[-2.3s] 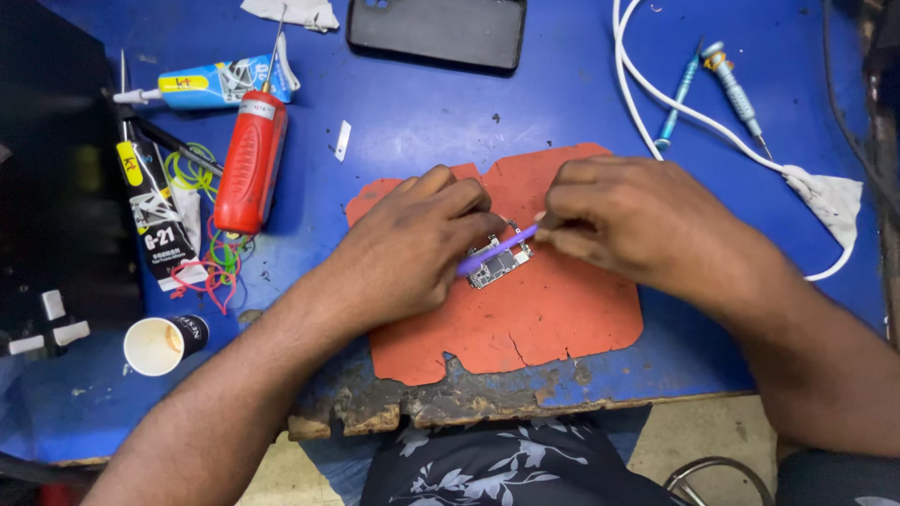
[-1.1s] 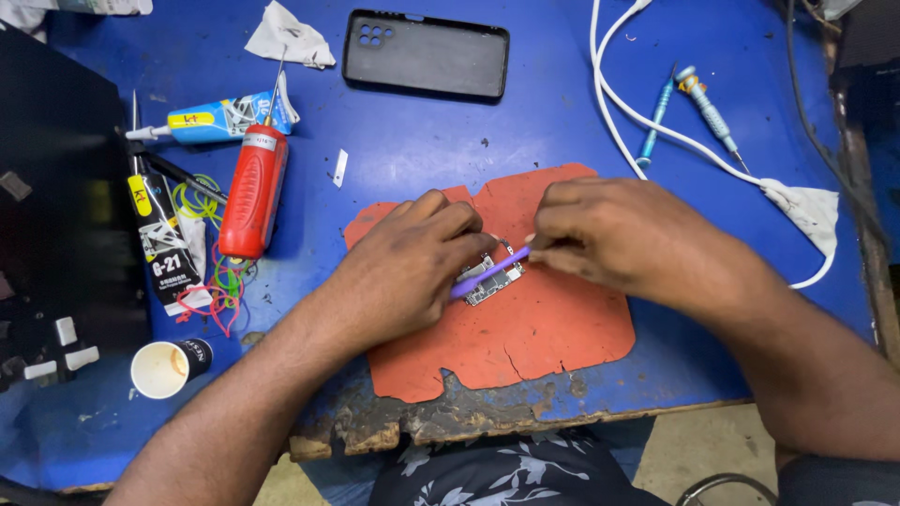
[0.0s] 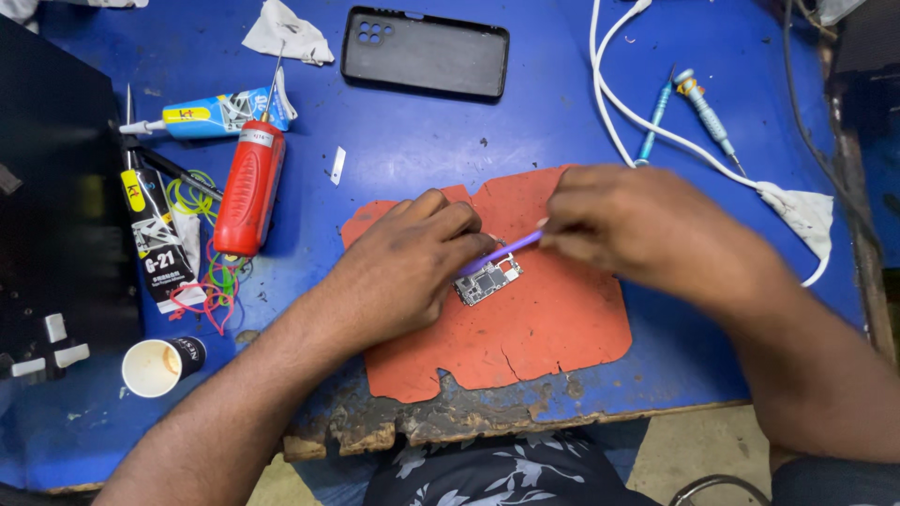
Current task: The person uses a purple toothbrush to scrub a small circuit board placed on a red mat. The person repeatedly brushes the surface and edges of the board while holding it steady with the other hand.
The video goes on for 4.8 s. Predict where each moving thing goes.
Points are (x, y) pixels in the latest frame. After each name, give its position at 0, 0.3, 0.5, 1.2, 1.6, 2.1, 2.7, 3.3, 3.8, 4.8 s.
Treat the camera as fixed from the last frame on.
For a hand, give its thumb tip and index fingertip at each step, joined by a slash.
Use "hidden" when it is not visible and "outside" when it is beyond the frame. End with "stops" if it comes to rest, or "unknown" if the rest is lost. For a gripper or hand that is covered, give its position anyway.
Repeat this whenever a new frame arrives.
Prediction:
purple toothbrush: (532, 239) (531, 240) (551, 223) (533, 239) (535, 243) (522, 249) (527, 253) (529, 252) (527, 251) (540, 240)
right hand: (565, 246)/(569, 228) (564, 248)/(568, 231) (563, 239)/(562, 222) (561, 246)/(561, 231) (561, 253)/(561, 235) (554, 253)/(565, 233) (559, 258)/(550, 240) (565, 257)/(569, 242) (564, 254)/(564, 240) (561, 253)/(565, 233)

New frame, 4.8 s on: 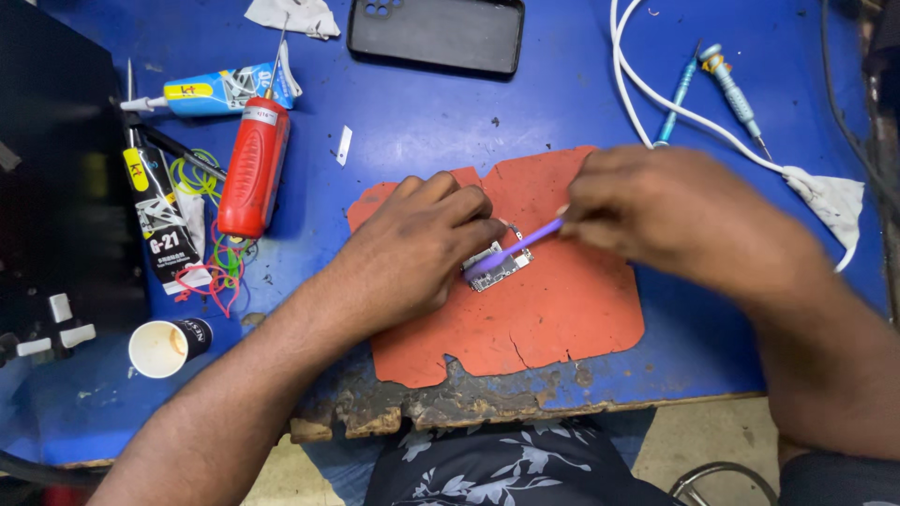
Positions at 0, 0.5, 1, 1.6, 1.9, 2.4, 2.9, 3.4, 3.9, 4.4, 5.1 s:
purple toothbrush: (551, 226) (532, 237) (560, 217) (562, 213) (562, 216) (552, 234) (549, 244) (579, 214) (546, 244) (578, 218) (557, 233)
right hand: (573, 241)/(577, 220) (578, 239)/(585, 222) (583, 232)/(584, 212) (578, 232)/(574, 209) (576, 231)/(575, 208) (578, 247)/(577, 228) (582, 251)/(586, 229) (594, 230)/(603, 207) (579, 250)/(585, 227) (590, 237)/(595, 213) (590, 246)/(596, 220)

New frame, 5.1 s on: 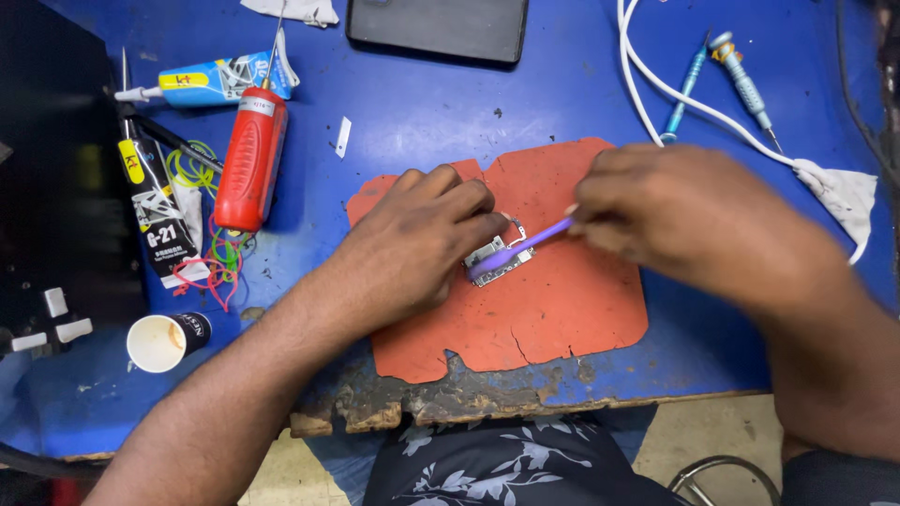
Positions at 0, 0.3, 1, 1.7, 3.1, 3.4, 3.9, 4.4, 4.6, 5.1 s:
purple toothbrush: (561, 226) (562, 223) (545, 238) (554, 231) (537, 239) (537, 230) (566, 207) (555, 227) (543, 229) (573, 202)
right hand: (594, 240)/(601, 214) (590, 235)/(586, 209) (587, 242)/(591, 216) (582, 244)/(583, 225) (573, 240)/(579, 222) (582, 233)/(592, 222) (586, 225)/(585, 206) (594, 241)/(582, 224) (591, 231)/(582, 221) (592, 222)/(586, 202)

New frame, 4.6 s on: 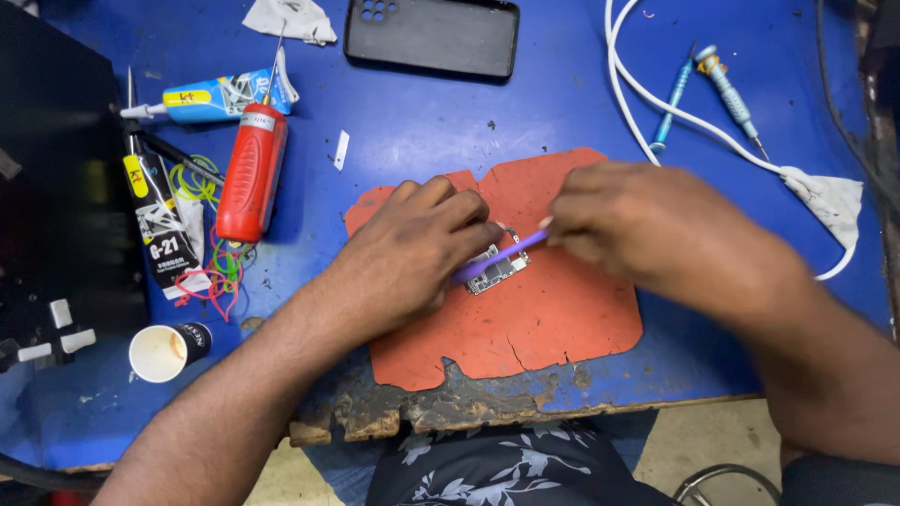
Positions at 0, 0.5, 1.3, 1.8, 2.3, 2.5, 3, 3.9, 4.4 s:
purple toothbrush: (537, 238) (566, 211) (544, 227) (543, 228) (571, 211) (534, 236) (557, 221) (570, 212) (549, 228)
right hand: (584, 239)/(575, 229) (584, 230)/(579, 211) (589, 240)/(581, 220) (584, 237)/(571, 221) (584, 231)/(579, 210) (586, 248)/(571, 232) (590, 236)/(582, 224) (600, 227)/(587, 211) (598, 247)/(577, 226)

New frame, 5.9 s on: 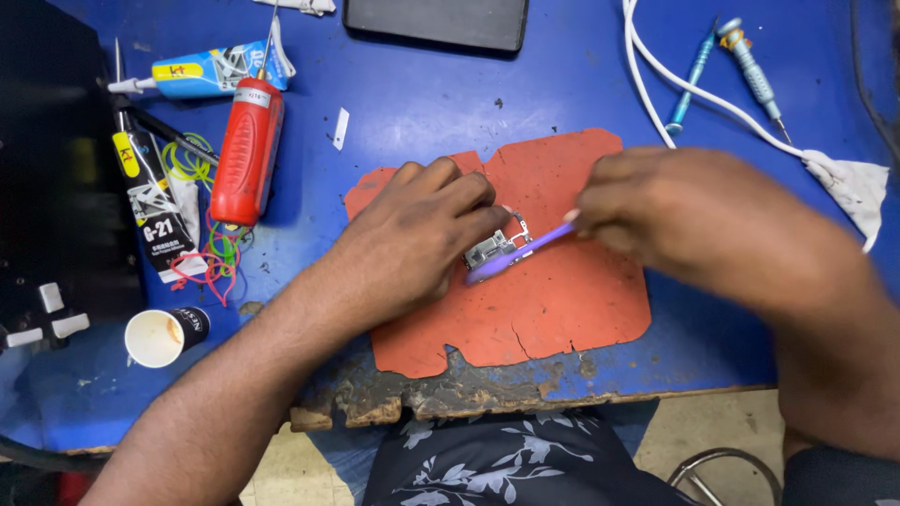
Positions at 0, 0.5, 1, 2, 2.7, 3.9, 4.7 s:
purple toothbrush: (562, 231) (588, 206) (563, 235) (581, 212) (595, 201) (445, 145) (431, 204)
small circuit board: (498, 249) (499, 250) (499, 250) (500, 249) (499, 249) (488, 251) (511, 226)
left hand: (461, 251)/(502, 222) (461, 245)/(504, 224) (459, 247)/(501, 221) (465, 250)/(505, 224) (460, 247)/(503, 224) (427, 159)/(407, 156) (428, 206)/(436, 199)
right hand: (611, 237)/(592, 218) (610, 230)/(598, 210) (624, 244)/(611, 229) (603, 231)/(593, 206) (606, 222)/(598, 197) (517, 274)/(502, 226) (561, 212)/(504, 198)

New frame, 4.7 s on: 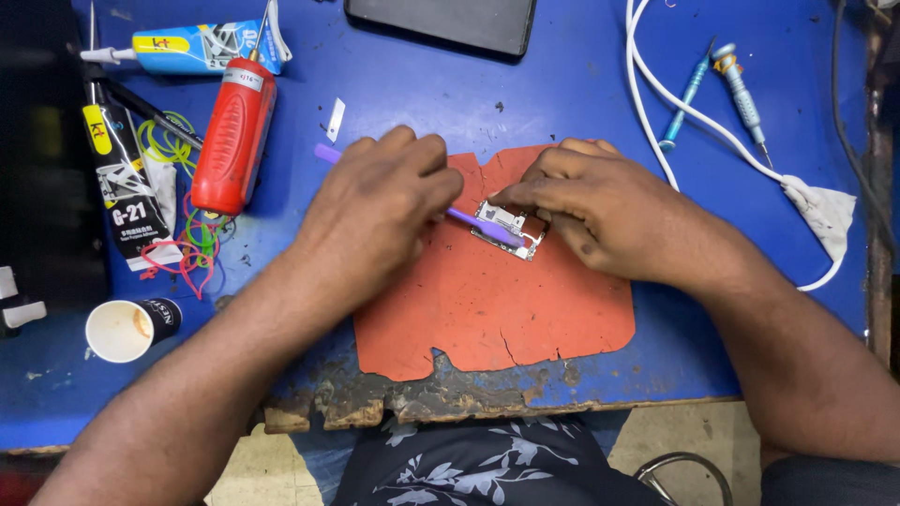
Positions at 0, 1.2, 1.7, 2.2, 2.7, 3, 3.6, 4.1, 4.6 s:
purple toothbrush: (429, 202) (432, 193) (422, 176) (425, 184) (423, 189) (420, 188) (411, 182) (445, 209) (445, 200)
left hand: (426, 204)/(435, 198) (425, 207)/(453, 195) (420, 214)/(444, 201) (411, 222)/(441, 204) (413, 216)/(440, 201) (411, 217)/(437, 202) (404, 213)/(426, 199) (429, 220)/(448, 208) (435, 216)/(453, 206)
right hand: (557, 218)/(502, 201) (548, 215)/(501, 202) (545, 219)/(504, 201) (535, 217)/(515, 191) stops

